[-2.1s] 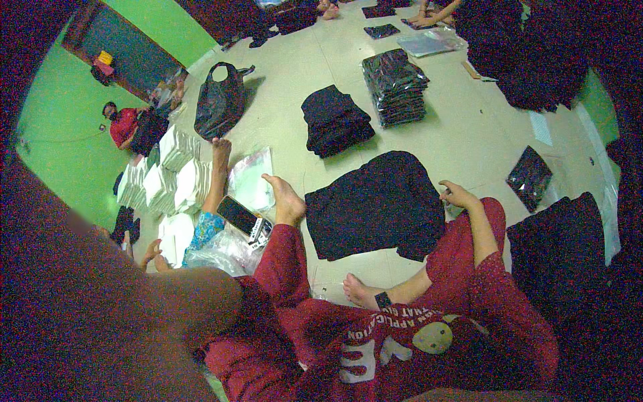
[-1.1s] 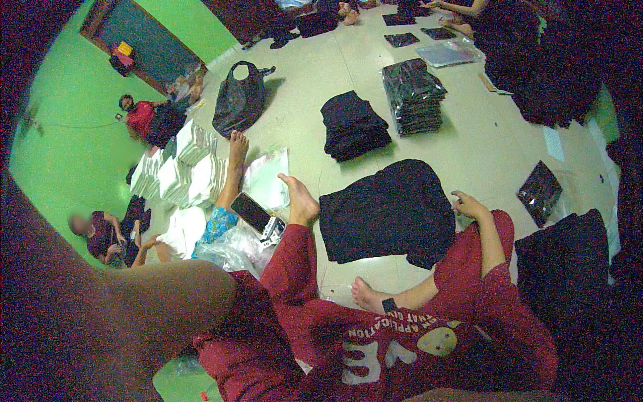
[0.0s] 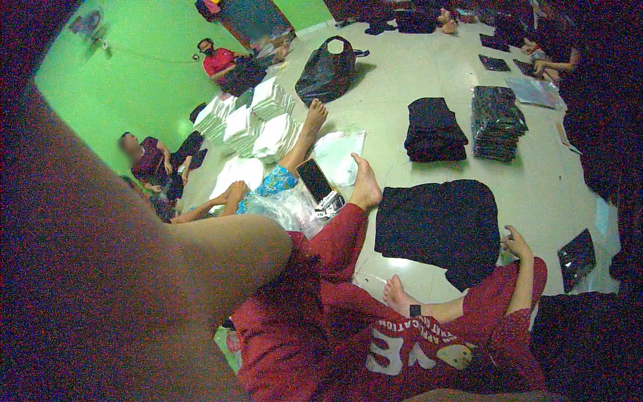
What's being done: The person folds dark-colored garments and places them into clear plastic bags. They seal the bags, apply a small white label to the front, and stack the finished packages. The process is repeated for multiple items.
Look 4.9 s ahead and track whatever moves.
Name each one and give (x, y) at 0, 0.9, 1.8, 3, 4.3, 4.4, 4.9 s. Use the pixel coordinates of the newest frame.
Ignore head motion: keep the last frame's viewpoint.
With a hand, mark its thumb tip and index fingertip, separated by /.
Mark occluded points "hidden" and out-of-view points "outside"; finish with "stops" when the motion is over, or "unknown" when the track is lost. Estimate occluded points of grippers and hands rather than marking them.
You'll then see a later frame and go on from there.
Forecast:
left hand: (357, 157)/(369, 158) (354, 161)/(367, 156) (358, 159)/(370, 160) (368, 162)/(379, 154) (363, 171)/(358, 163) (364, 173)/(356, 165) (373, 184)/(364, 170)

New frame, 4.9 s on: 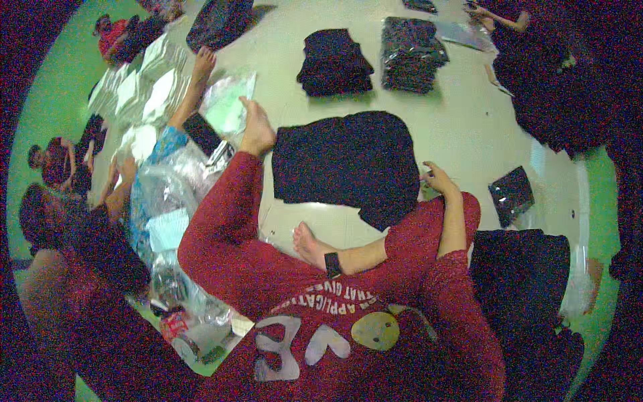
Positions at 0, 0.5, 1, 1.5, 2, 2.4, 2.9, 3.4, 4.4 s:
dark navy T-shirt: (349, 163) (349, 163) (346, 164) (352, 173) (346, 183) (348, 185) (347, 187) (348, 173) (351, 172)
left hand: (265, 127)/(254, 113) (256, 112)/(252, 109) (312, 137)/(304, 122) (353, 123)/(351, 111) (366, 175)/(371, 167) (369, 145)/(365, 140) (361, 151)/(358, 150) (353, 108)/(347, 100) (361, 93)/(362, 83)
right hand: (422, 178)/(422, 163) (426, 176)/(427, 162) (385, 181)/(375, 165) (390, 196)/(384, 178) (377, 198)/(375, 179) (379, 192)/(375, 176) stops

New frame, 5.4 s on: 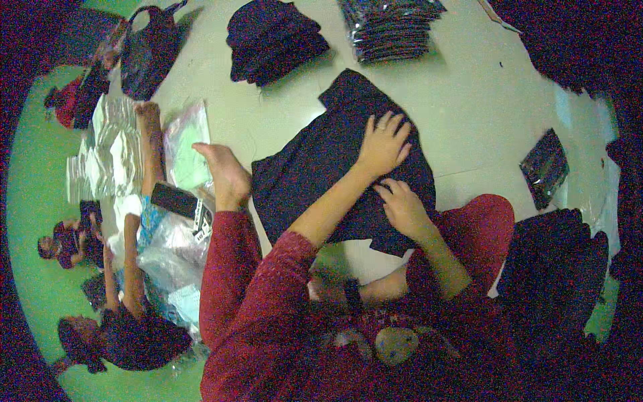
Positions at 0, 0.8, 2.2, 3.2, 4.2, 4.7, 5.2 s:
dark navy T-shirt: (347, 171) (342, 171) (352, 173) (348, 172) (343, 186) (347, 182) (351, 179)
left hand: (405, 145)/(406, 124) (264, 149)/(260, 141) (398, 259)/(400, 252) (341, 220)/(342, 211) (267, 203)/(261, 196) (285, 184)/(280, 171) (349, 89)/(345, 94)
right hand: (388, 202)/(378, 186) (395, 155)/(380, 138) (444, 200)/(437, 174) (409, 230)/(397, 214) (421, 158)/(405, 137) (409, 197)/(395, 181) (402, 197)/(391, 176)

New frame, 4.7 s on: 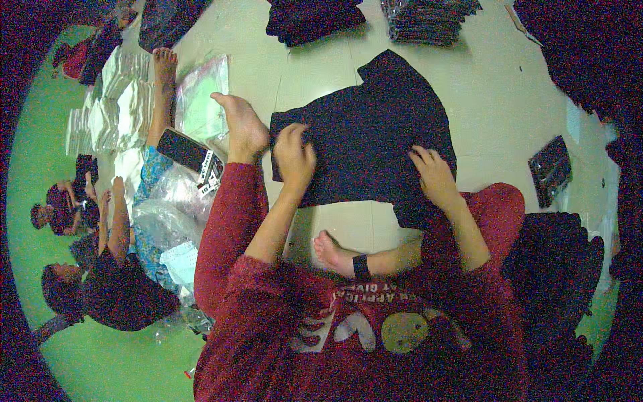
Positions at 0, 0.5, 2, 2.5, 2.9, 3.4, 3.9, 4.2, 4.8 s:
dark navy T-shirt: (367, 148) (366, 151) (368, 149) (368, 150) (377, 144) stops
left hand: (305, 140)/(302, 126) (378, 61)/(372, 66) (278, 117)/(276, 107) (336, 137)/(330, 126) (438, 139)/(432, 112) (300, 132)/(291, 128) (303, 124)/(292, 122) (435, 114)/(415, 104) (417, 143)/(402, 126)
right hand: (425, 171)/(413, 153) (419, 169)/(411, 148) (417, 133)/(394, 110) (433, 172)/(424, 132) (457, 140)/(463, 105) (432, 155)/(424, 132) (465, 132)/(462, 109) stops

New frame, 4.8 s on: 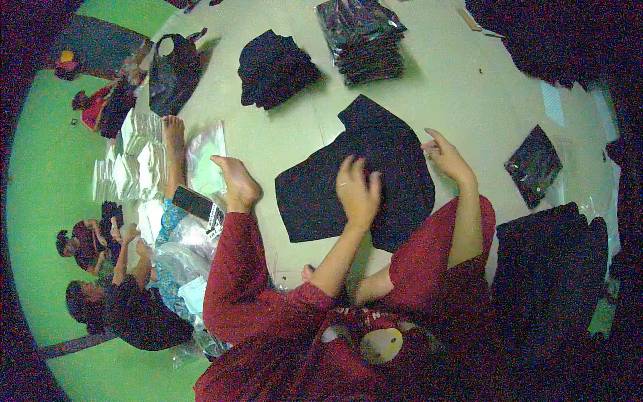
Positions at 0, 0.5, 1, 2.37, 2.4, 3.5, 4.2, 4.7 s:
dark navy T-shirt: (360, 181) (360, 181) (360, 181) (360, 181) (360, 181) (352, 184) (328, 210) (301, 130)
left hand: (379, 176)/(363, 164) (365, 161)/(351, 150) (247, 34)/(232, 23) (321, 82)/(300, 60) (326, 93)/(308, 71) (391, 230)/(393, 219) (222, 233)/(220, 224) (167, 170)/(169, 156)
right hand: (428, 150)/(426, 130) (426, 153)/(426, 133) (414, 178)/(410, 151) (395, 193)/(388, 170) (395, 192)/(389, 170) (392, 235)/(383, 209) (465, 216)/(420, 188) (431, 46)/(375, 24)

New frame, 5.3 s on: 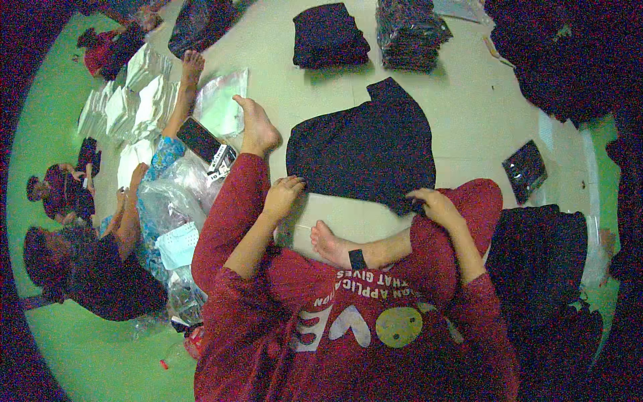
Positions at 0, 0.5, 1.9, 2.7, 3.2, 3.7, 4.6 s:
dark navy T-shirt: (364, 153) (363, 149) (359, 160) (363, 162) (366, 158) (369, 163) (418, 157)
left hand: (293, 192)/(302, 182) (291, 166)/(290, 158) (365, 128)/(367, 121) (310, 157)/(307, 144) (420, 151)/(413, 129) (300, 149)/(284, 146) (405, 132)/(396, 130)
right hand: (427, 205)/(411, 196) (427, 153)/(413, 138) (406, 145)/(395, 127) (416, 172)/(403, 154) (437, 141)/(427, 125) (420, 157)/(410, 142) (460, 130)/(459, 110)

